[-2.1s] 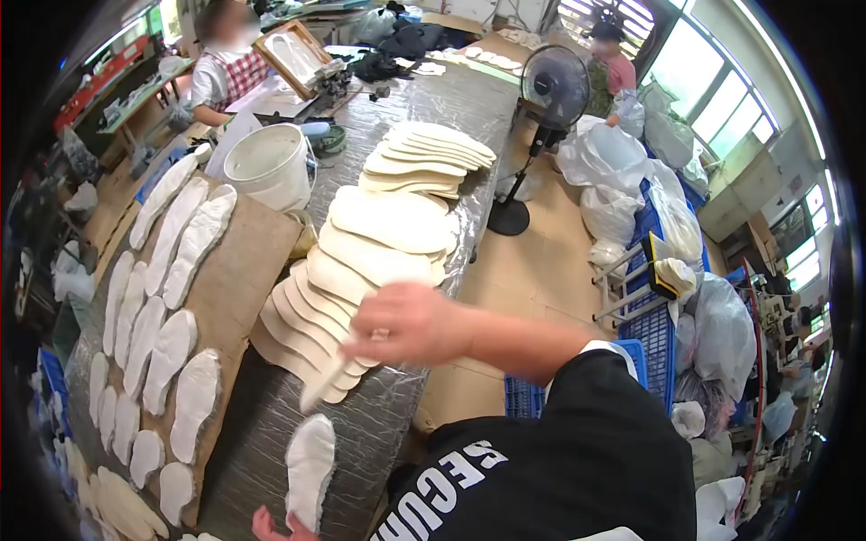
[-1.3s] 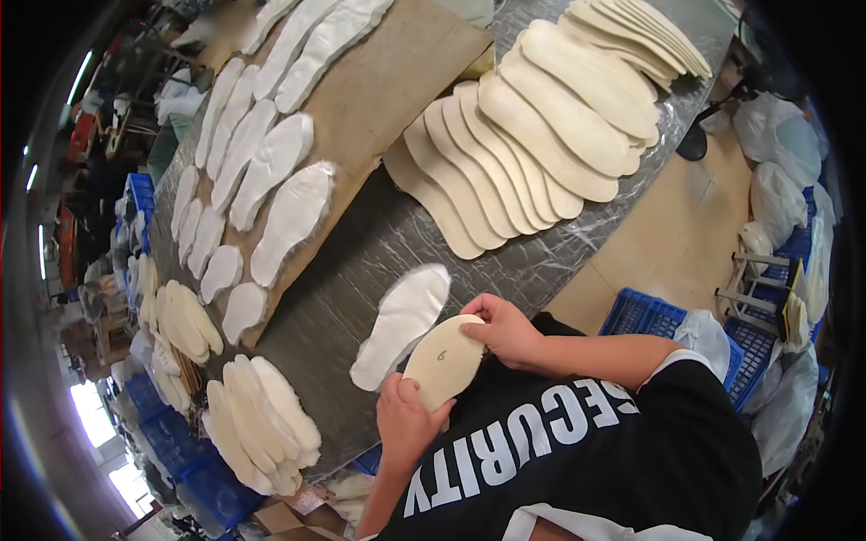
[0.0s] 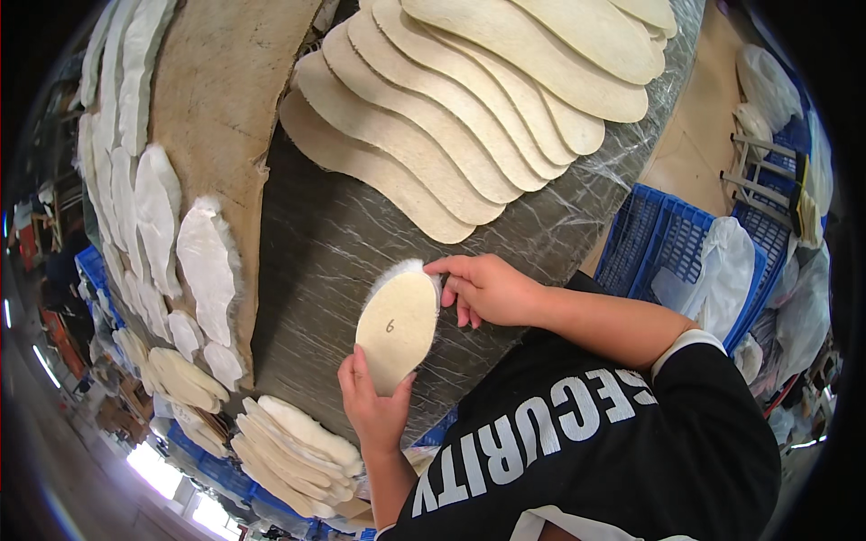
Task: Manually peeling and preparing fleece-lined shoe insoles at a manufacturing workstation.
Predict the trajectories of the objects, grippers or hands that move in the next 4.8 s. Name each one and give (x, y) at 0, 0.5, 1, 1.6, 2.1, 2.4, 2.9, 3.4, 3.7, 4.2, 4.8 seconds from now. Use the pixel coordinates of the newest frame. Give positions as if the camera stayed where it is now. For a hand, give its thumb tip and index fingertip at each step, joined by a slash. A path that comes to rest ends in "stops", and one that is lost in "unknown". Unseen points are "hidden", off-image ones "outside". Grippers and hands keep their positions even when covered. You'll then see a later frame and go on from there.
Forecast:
beige insole marked 6: (396, 329) (398, 328) (396, 327) (397, 326) (399, 325) (401, 325) (405, 335) (405, 336) (407, 342) (404, 347) (388, 346)
white fleece insole lining: (388, 279) (388, 279) (388, 279) (388, 279) (388, 279) (388, 279) (388, 279) (388, 279) (388, 279) (388, 279) (396, 336)
left hand: (408, 379)/(358, 346) (408, 379)/(359, 344) (406, 378)/(357, 342) (408, 376)/(359, 341) (410, 372)/(361, 337) (411, 374)/(361, 337) (413, 380)/(361, 350) (378, 381)/(370, 375) (378, 375)/(374, 369) (378, 380)/(368, 373) (359, 389)/(356, 380)
right hand: (451, 285)/(426, 276) (451, 287)/(425, 273) (450, 286)/(424, 272) (450, 285)/(425, 272) (453, 285)/(428, 271) (451, 305)/(440, 278) (460, 338)/(406, 297) (464, 338)/(419, 292) (466, 360)/(399, 334) (448, 350)/(385, 319) (387, 373)/(354, 370)

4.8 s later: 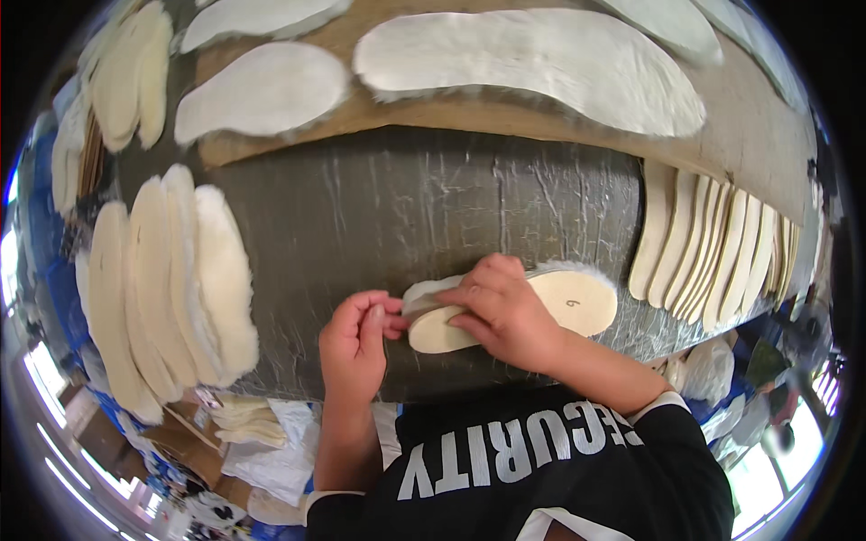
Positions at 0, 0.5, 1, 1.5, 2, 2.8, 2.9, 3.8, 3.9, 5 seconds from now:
beige insole marked 6: (521, 311) (495, 318) (502, 313) (510, 311) (512, 316) (495, 321) (496, 321) (494, 340) (489, 344) (509, 358)
white fleece insole lining: (447, 289) (467, 280) (476, 277) (479, 277) (483, 281) (477, 296) (472, 301) (488, 326) (486, 328) (496, 334)
left hand: (388, 312)/(389, 298) (422, 311)/(420, 309) (441, 322)/(440, 320) (443, 323)/(447, 323) (448, 332)/(449, 333) (445, 337)/(434, 328) (444, 338)/(434, 330) (448, 352)/(437, 340) (450, 355)/(437, 337) (495, 353)/(444, 281)
right hand: (455, 326)/(439, 296) (473, 313)/(473, 300) (478, 297)/(482, 289) (482, 292)/(489, 285) (483, 303)/(489, 293) (470, 337)/(477, 297) (476, 335)/(472, 299) (490, 353)/(481, 313) (488, 356)/(479, 322) (507, 348)/(514, 343)

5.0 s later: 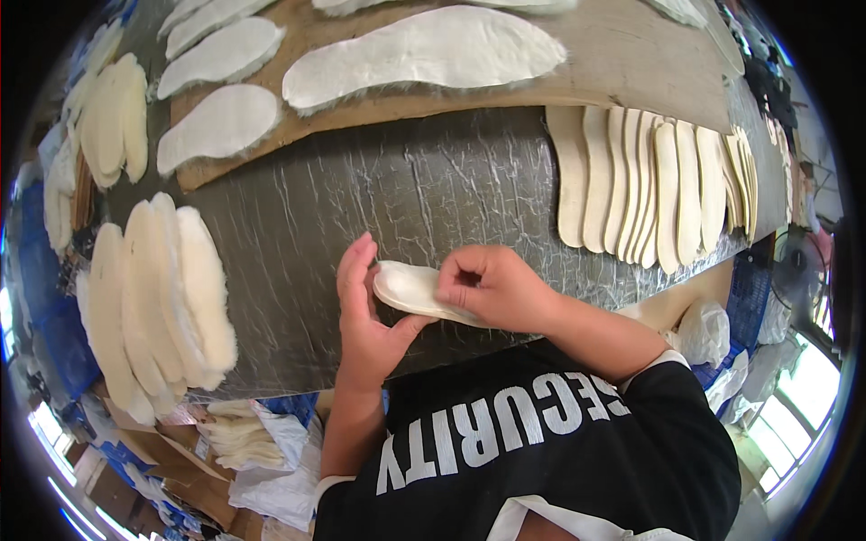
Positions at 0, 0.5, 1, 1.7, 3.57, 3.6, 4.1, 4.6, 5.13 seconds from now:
beige insole marked 6: (444, 310) (473, 321) (490, 302) (492, 317) (489, 297) (490, 297) (539, 253) (547, 311) (550, 337)
white fleece insole lining: (430, 292) (477, 305) (496, 289) (494, 304) (488, 282) (489, 282) (531, 268) (543, 327) (545, 352)
left hand: (433, 310)/(371, 246) (431, 282)/(420, 208) (471, 263)/(448, 202) (465, 271)/(443, 205) (477, 288)/(448, 234) (474, 290)/(447, 235) (500, 307)/(489, 263) (511, 324)/(518, 281) (489, 346)/(500, 339)
right hand: (439, 300)/(447, 296) (444, 286)/(455, 269) (476, 262)/(478, 265) (472, 274)/(478, 275) (496, 318)/(499, 295) (500, 318)/(500, 295) (533, 259)/(519, 250) (515, 312)/(497, 302) (543, 329)/(505, 316)

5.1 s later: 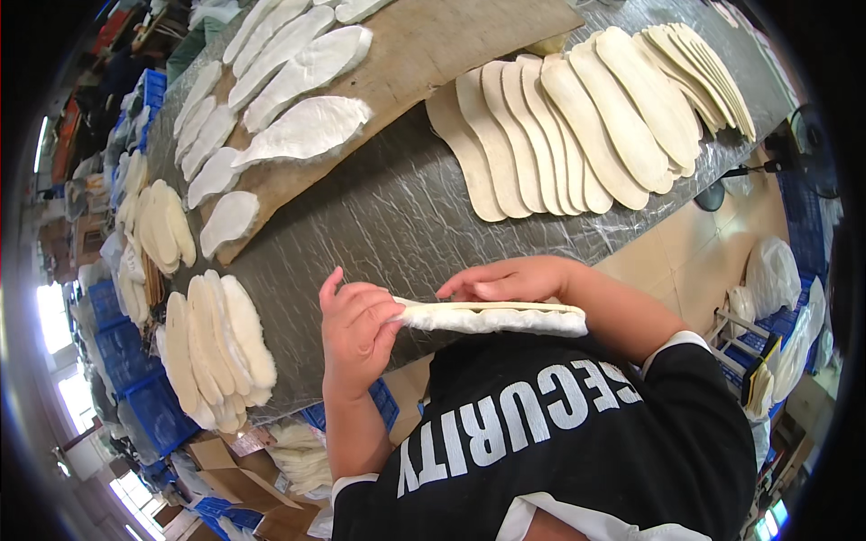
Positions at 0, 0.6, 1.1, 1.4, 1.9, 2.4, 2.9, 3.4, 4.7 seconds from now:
beige insole marked 6: (474, 306) (466, 327) (457, 319) (462, 329) (471, 327) (473, 326) (476, 316) stops
white fleece insole lining: (474, 321) (476, 341) (469, 342) (472, 342) (477, 345) (483, 341) (484, 334) stops
left hand: (402, 320)/(400, 310) (443, 348)/(443, 340) (442, 345)/(444, 338) (451, 348)/(452, 344) (465, 357)/(458, 343) (451, 349)/(454, 344) (463, 335)/(454, 318) (480, 340)/(465, 326) (473, 333)/(467, 330)
right hand: (463, 300)/(440, 299) (466, 333)/(439, 328) (460, 333)/(440, 316) (460, 327)/(439, 326) (461, 321)/(442, 322) (467, 305)/(458, 320) (484, 315)/(474, 326) (486, 309)/(475, 323) (520, 329)/(509, 309)

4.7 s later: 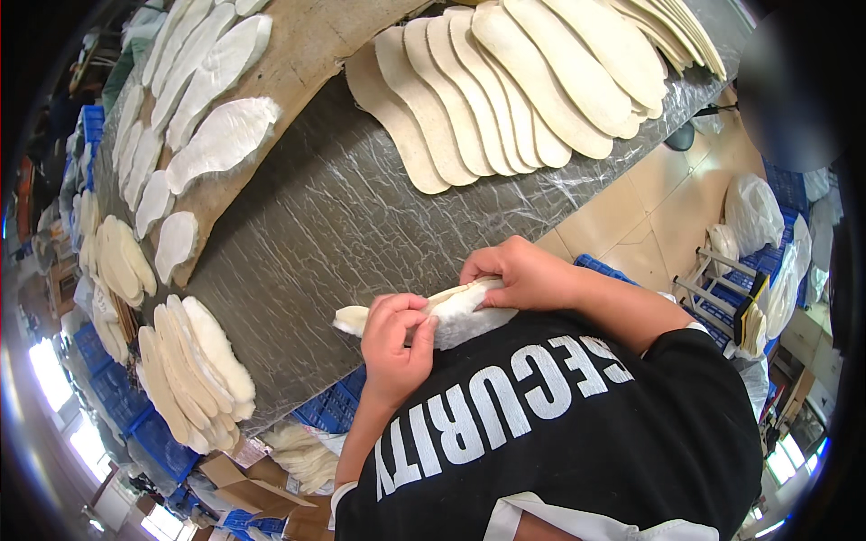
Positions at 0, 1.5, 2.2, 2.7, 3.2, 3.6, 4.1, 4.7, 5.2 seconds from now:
left hand: (430, 320)/(422, 319) (421, 320)/(414, 312) (431, 313)/(426, 304) (423, 322)/(415, 316) (423, 316)/(420, 312) (429, 315)/(425, 315) (409, 323)/(408, 317) (418, 316)/(414, 312) (429, 323)/(430, 320)
right hand: (482, 308)/(466, 288) (467, 309)/(463, 293) (463, 303)/(465, 293) (474, 299)/(468, 292) (474, 303)/(470, 296) (473, 306)/(468, 297) (475, 306)/(452, 296) (467, 310)/(460, 298) (450, 308)/(448, 295)

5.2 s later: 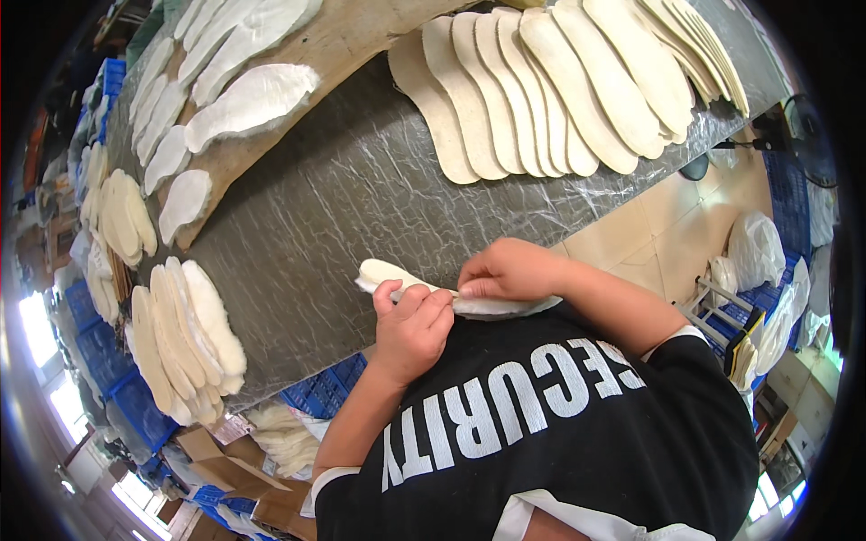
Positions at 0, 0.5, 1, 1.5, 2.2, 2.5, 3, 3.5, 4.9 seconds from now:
beige insole marked 6: (456, 295) (452, 300) (448, 305) (449, 310) (451, 281) (451, 297) (453, 307) (447, 301) (450, 315)
white fleece insole lining: (467, 308) (464, 315) (459, 318) (458, 321) (448, 306) (452, 312) (458, 316) (450, 311) (453, 326)
left hand: (442, 313)/(444, 309) (447, 314)/(449, 312) (436, 312)/(436, 316) (442, 324)/(437, 334) (440, 319)/(427, 292) (436, 317)/(434, 293) (436, 318)/(440, 305) (436, 324)/(417, 297) (427, 312)/(423, 310)
right hand: (466, 300)/(464, 287) (459, 294)/(459, 290) (472, 337)/(461, 308) (473, 322)/(470, 311) (473, 302)/(483, 298) (479, 307)/(486, 305) (474, 310)/(471, 303) (477, 307)/(480, 302) (486, 319)/(468, 307)

